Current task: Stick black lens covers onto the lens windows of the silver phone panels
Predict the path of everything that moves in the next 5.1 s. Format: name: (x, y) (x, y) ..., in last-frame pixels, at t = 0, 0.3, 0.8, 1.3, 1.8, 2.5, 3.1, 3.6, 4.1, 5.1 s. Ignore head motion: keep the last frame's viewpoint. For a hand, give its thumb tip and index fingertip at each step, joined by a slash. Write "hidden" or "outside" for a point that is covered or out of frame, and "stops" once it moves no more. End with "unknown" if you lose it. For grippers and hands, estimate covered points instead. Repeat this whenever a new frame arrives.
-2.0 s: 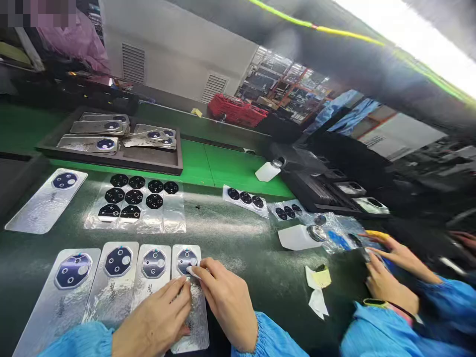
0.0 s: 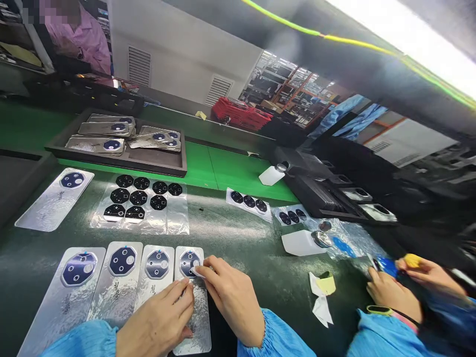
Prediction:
black tweezers with white wipe: (198, 272) (198, 273) (198, 274) (198, 273) (198, 274) (198, 273) (198, 273) (229, 259) (227, 257) (221, 257)
left hand: (195, 324)/(196, 297) (196, 323)/(196, 297) (196, 323)/(196, 298) (193, 326)/(195, 299) (193, 327)/(195, 299) (192, 328)/(195, 300) (194, 326)/(195, 297) (196, 324)/(196, 298) (197, 333)/(194, 299) (195, 326)/(191, 302)
right hand: (208, 270)/(197, 272) (207, 269)/(197, 272) (206, 271)/(197, 275) (206, 270)/(197, 273) (207, 272)/(197, 275) (206, 273)/(197, 273) (208, 273)/(197, 273) (226, 259)/(217, 254) (222, 259)/(217, 252) (218, 258)/(217, 253)

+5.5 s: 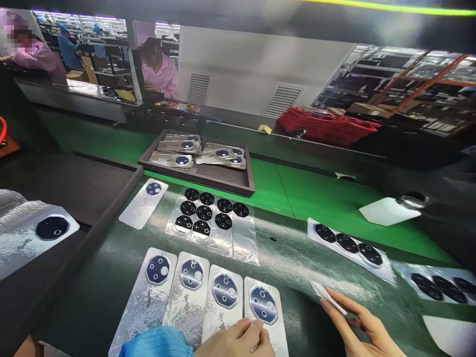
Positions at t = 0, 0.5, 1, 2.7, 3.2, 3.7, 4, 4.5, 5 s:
black tweezers with white wipe: (334, 302) (336, 290) hidden (343, 304) stops
left hand: outside/(268, 351) outside/(266, 344) outside/(266, 339) outside outside outside outside (258, 344)/(266, 327) (260, 345)/(268, 323)
right hand: (325, 300)/(327, 294) (326, 289)/(329, 280) (306, 242)/(310, 231) unknown

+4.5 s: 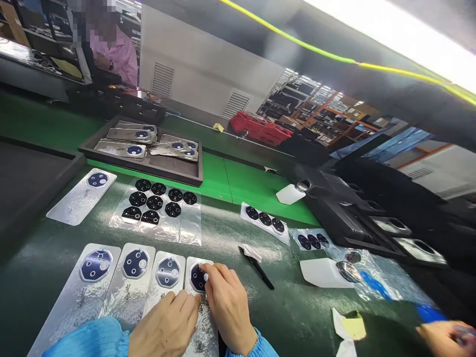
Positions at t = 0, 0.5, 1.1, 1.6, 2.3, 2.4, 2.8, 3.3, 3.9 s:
black tweezers with white wipe: (256, 267) (256, 267) (256, 267) (256, 267) (256, 267) (256, 267) (256, 267) (256, 257) (226, 280)
left hand: (192, 314)/(200, 298) (193, 314)/(201, 295) (190, 315)/(201, 294) (186, 313)/(200, 296) stops
right hand: (216, 274)/(200, 267) (207, 264)/(202, 261) (207, 264)/(199, 269) (214, 268)/(207, 264) (220, 286)/(206, 272) (218, 286)/(205, 271) (216, 285)/(201, 274) (255, 259)/(257, 269) (219, 281)/(210, 270)

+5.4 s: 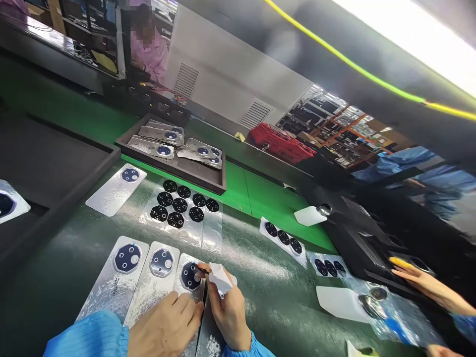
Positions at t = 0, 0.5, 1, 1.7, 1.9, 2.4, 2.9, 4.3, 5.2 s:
black tweezers with white wipe: (218, 278) (219, 282) (191, 259) (178, 259) (175, 259) (182, 267) (142, 263) (140, 261) (255, 266)
left hand: (192, 322)/(199, 309) (194, 324)/(198, 308) (183, 331)/(185, 309) (173, 331)/(170, 308) (173, 331)/(169, 308) (174, 334)/(169, 307) outside/(157, 312) outside/(160, 308) (200, 344)/(220, 312)
right hand: (209, 279)/(200, 265) (208, 280)/(197, 268) (188, 264)/(180, 256) (173, 264)/(163, 253) (173, 264)/(164, 253) (171, 267)/(163, 256) (137, 265)/(127, 255) (135, 262)/(126, 255) (242, 269)/(237, 267)

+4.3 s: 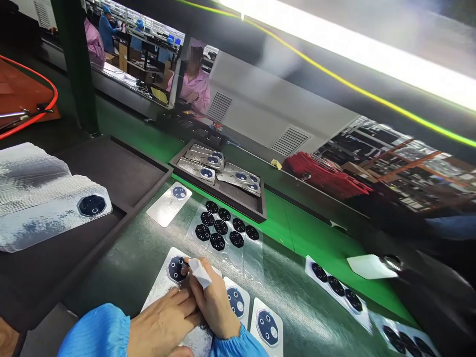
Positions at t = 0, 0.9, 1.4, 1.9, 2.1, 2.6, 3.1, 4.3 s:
black tweezers with white wipe: (198, 271) (310, 307) stops
blue protective film: (267, 327) (267, 327) (269, 321) outside outside outside stops
blue protective film: (235, 302) (235, 302) (235, 302) (235, 302) (235, 302) (235, 298) (246, 307) (240, 305)
left hand: outside/(211, 323) outside/(269, 349) outside/(269, 345) outside outside outside outside outside
right hand: (192, 271)/(184, 262) (294, 308)/(288, 304) (280, 306)/(277, 309) outside (286, 352)/(282, 349) (242, 285)/(239, 281) (263, 325)/(256, 328) (248, 303)/(255, 315)

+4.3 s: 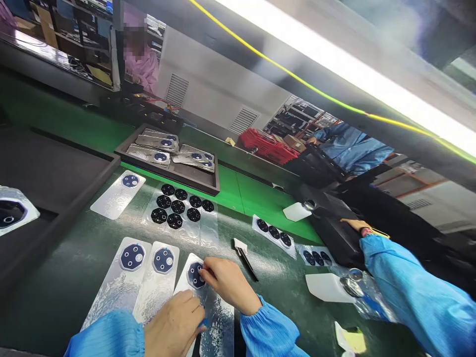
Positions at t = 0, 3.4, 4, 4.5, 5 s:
silver phone panel: (187, 291) hidden (186, 280) stops
blue protective film: (163, 260) (162, 269) (157, 290) (152, 319) (130, 315)
left hand: (201, 327)/(201, 331) (167, 340)/(157, 342) unknown
right hand: (203, 271)/(208, 279) (167, 257)/(165, 257) (169, 291)/(167, 300) (168, 303)/(165, 313) (136, 250)/(128, 249)

